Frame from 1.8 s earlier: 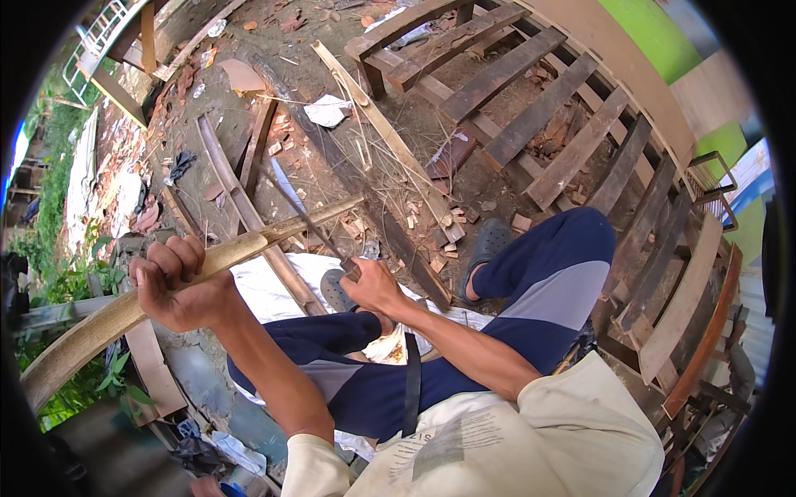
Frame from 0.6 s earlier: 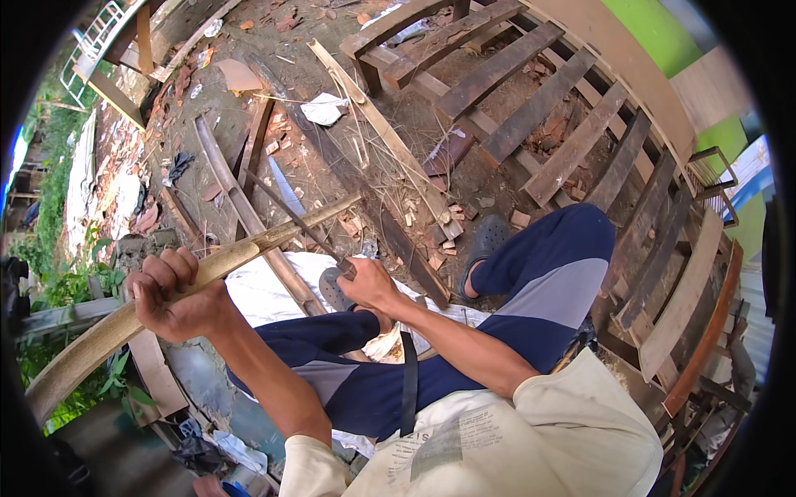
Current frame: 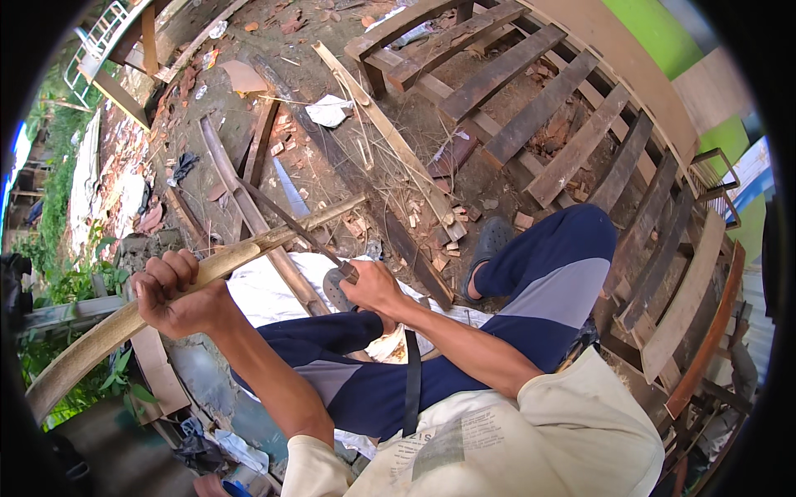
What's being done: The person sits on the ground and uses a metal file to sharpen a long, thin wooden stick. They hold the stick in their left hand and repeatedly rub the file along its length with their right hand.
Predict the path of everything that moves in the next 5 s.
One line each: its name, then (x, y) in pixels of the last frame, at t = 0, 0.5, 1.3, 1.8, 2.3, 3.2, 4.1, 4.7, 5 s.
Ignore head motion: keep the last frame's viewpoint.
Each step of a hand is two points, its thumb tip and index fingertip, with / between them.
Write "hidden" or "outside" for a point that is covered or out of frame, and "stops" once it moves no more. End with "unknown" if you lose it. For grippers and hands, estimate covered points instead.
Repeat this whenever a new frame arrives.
long thin bamboo stick: (228, 260) (226, 257) (221, 245) (223, 246) (220, 246) (218, 245) (211, 230) (190, 249) (191, 253)
long metal file with handle: (296, 227) (287, 238) (323, 222) (308, 235) (335, 218) (282, 239) (385, 233) (254, 246) (251, 242)
left hand: (138, 281)/(161, 297) (132, 277)/(157, 292) (127, 262)/(153, 279) (130, 261)/(153, 278) (126, 263)/(149, 281) (116, 262)/(138, 281) (91, 284)/(131, 252) (110, 293)/(143, 261) (118, 300)/(152, 263)
right hand: (341, 282)/(346, 278) (346, 283)/(351, 278) (359, 274)/(366, 270) (359, 275)/(365, 272) (369, 268)/(376, 267) (353, 272)/(359, 269) (403, 267)/(409, 267) (328, 298)/(339, 291) (328, 303)/(333, 295)

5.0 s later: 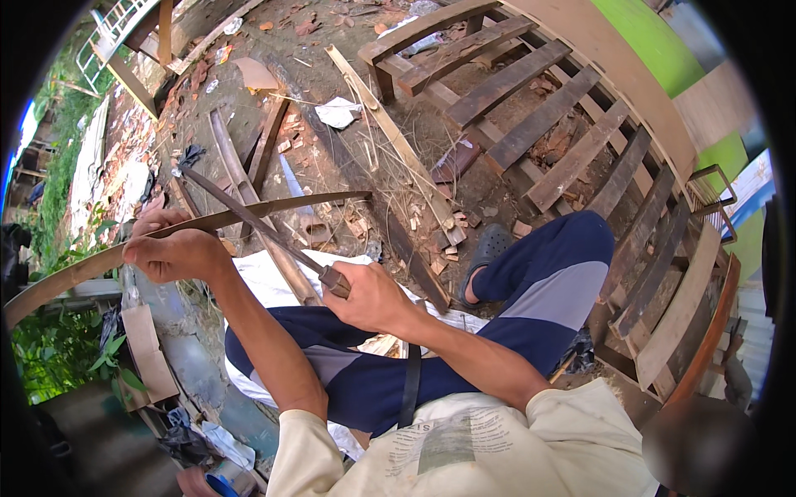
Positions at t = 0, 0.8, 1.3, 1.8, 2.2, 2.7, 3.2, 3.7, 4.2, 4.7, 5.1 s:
long thin bamboo stick: (201, 224) (212, 228) (217, 216) (222, 212) (218, 216) (218, 212) (225, 202) (225, 201) (204, 212) (181, 242) (202, 245)
long metal file with handle: (259, 225) (247, 227) (264, 218) (290, 206) (277, 216) (289, 220) (337, 203) (390, 220) (391, 222) (370, 221) (274, 249)
left hand: (122, 260)/(161, 230) (136, 266)/(174, 234) (124, 257)/(166, 232) (124, 249)/(164, 227) (118, 253)/(161, 232) (112, 248)/(155, 231) (110, 234)/(153, 216) (108, 235)/(151, 220) (111, 234)/(139, 206) (116, 260)/(139, 238) (126, 270)/(159, 272)
right hand: (330, 291)/(336, 284) (336, 281)/(343, 276) (336, 274)/(344, 270) (352, 263)/(359, 260) (350, 262)/(355, 255) (359, 254)/(363, 250) (379, 244)/(382, 243) (403, 247)/(410, 248) (399, 253)/(403, 255) (380, 248)/(399, 241) (337, 297)/(351, 285)

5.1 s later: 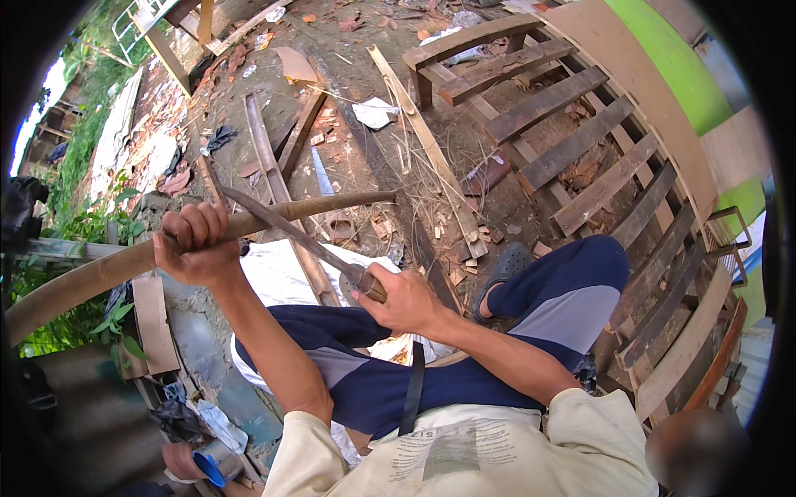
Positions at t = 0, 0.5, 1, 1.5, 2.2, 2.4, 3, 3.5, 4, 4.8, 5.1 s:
long thin bamboo stick: (234, 225) (261, 224) (277, 219) (266, 222) (266, 209) (267, 211) (266, 208) (261, 205) (254, 214) (250, 223) (251, 221)
long metal file with handle: (302, 239) (309, 217) (305, 219) (356, 214) (366, 206) (298, 210) (384, 205) (357, 200) (376, 207) (390, 217) (417, 217)
left hand: (151, 238)/(184, 246) (179, 255)/(202, 262) (186, 254)/(205, 259) (173, 251)/(194, 258) (171, 231)/(192, 244) (168, 239)/(190, 249) (166, 239)/(186, 250) (164, 227)/(184, 239) (153, 237)/(171, 250) (148, 250)/(166, 261) (150, 250)/(168, 259)
right hand: (360, 294)/(374, 284) (366, 285)/(375, 277) (372, 277)/(378, 270) (395, 261)/(400, 260) (395, 254)/(400, 254) (367, 258)/(372, 253) (403, 250)/(408, 250) (389, 244)/(395, 243) (405, 247)/(410, 246) (413, 251)/(422, 254) (431, 248)/(438, 249)

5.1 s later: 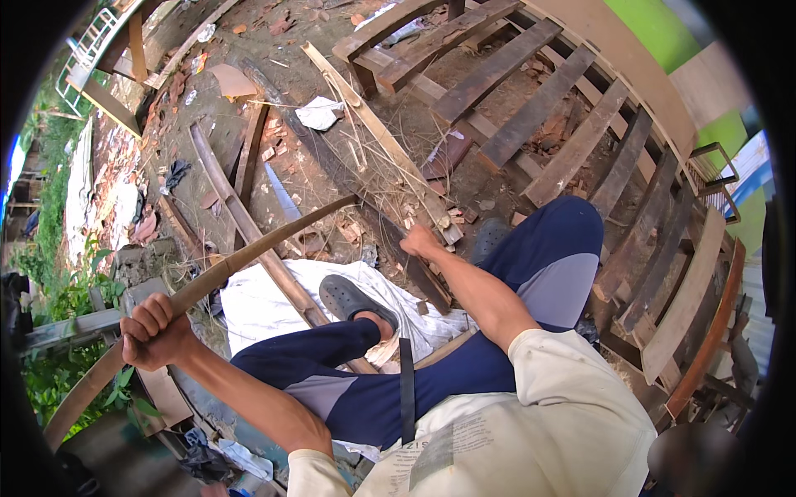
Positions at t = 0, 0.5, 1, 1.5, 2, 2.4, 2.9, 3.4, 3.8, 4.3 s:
long thin bamboo stick: (209, 280) (200, 277) (199, 278) (184, 294) (184, 300) (178, 299) (184, 288) (187, 289) (187, 295) (200, 286)
long metal file with handle: (386, 214) (360, 220) (371, 226) (251, 269) (312, 241) (307, 267) (256, 274) (259, 263) (301, 248) (258, 261)
left hand: (125, 339)/(145, 339) (105, 317)/(137, 323) (106, 315)/(132, 322) (108, 358)/(136, 322) (118, 372)/(141, 324) (115, 367)/(138, 318) (108, 341)/(137, 304) (110, 342)/(139, 307) (115, 347)/(144, 305) (123, 348)/(159, 301)
right hand: (407, 243)/(415, 242) (387, 253)/(393, 252) (394, 257)/(400, 254) (312, 301)/(319, 295) (345, 281)/(353, 276) (361, 313)/(372, 303) (328, 325)/(340, 315) (332, 316)/(338, 306) (355, 303)/(362, 295) (339, 322)/(349, 313)

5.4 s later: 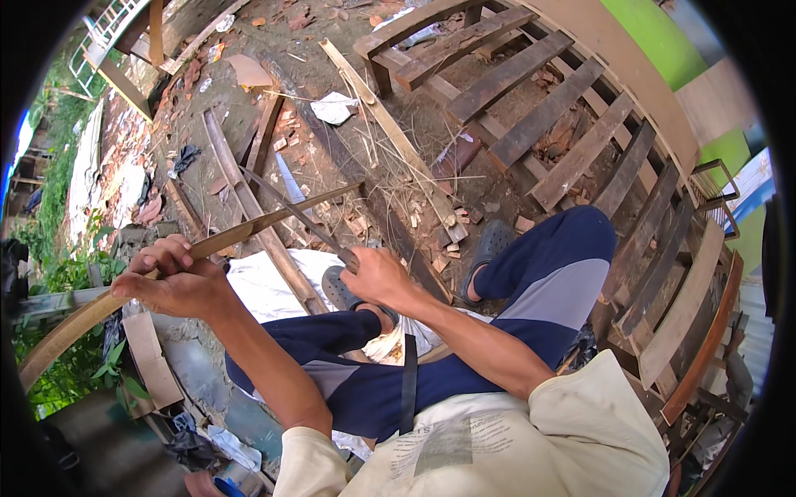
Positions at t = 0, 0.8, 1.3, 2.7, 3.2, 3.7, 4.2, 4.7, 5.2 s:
long thin bamboo stick: (211, 244) (212, 235) (208, 232) (199, 246) (195, 250) (193, 245) (197, 244) (200, 240) (195, 248)
long metal file with handle: (300, 215) (370, 208) (390, 206) (367, 204) (390, 204) (292, 215) (338, 210) (344, 201) (377, 211)
left hand: (113, 301)/(150, 264) (103, 289)/(140, 254) (102, 286)/(143, 252) (102, 295)/(132, 266) (101, 300)/(129, 272) (96, 283)/(129, 267) (96, 284)/(124, 266) (95, 279)/(122, 261) (100, 287)/(123, 268)
right hand: (345, 273)/(353, 269) (390, 245)/(394, 246) (406, 235)/(412, 232) (392, 236)/(395, 233) (413, 235)/(416, 232) (334, 254)/(337, 249) (363, 251)/(373, 250) (372, 240)/(380, 240) (392, 247)/(400, 248)

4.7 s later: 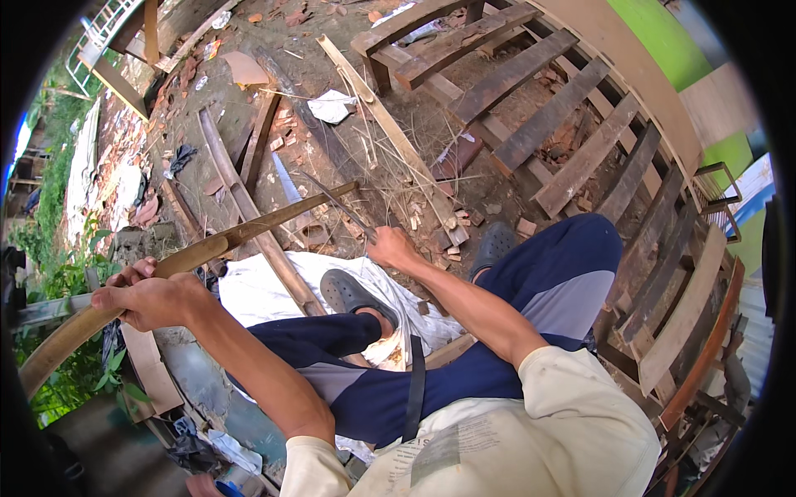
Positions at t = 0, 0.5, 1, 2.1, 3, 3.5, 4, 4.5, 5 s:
long thin bamboo stick: (192, 256) (188, 262) (193, 249) (197, 251) (192, 249) (191, 253) (194, 259) (192, 261) (180, 273)
long metal file with handle: (341, 205) (374, 214) (328, 218) (335, 208) (296, 217) (374, 208) (377, 195) (378, 196) (396, 118)
left hand: (88, 302)/(114, 280) (94, 308)/(116, 286) (89, 290)/(121, 284) (91, 295)/(127, 289) (90, 292)/(125, 289) (91, 295)/(125, 292) (98, 307)/(128, 305) (98, 304)/(128, 305) (117, 360)/(134, 340)
right hand: (370, 244)/(378, 244) (390, 251)/(398, 252) (357, 254)/(363, 254) (369, 245)/(375, 243) (344, 251)/(351, 245) (390, 235)/(396, 235) (406, 223)/(410, 223) (407, 222)/(411, 223) (414, 156)/(426, 161)

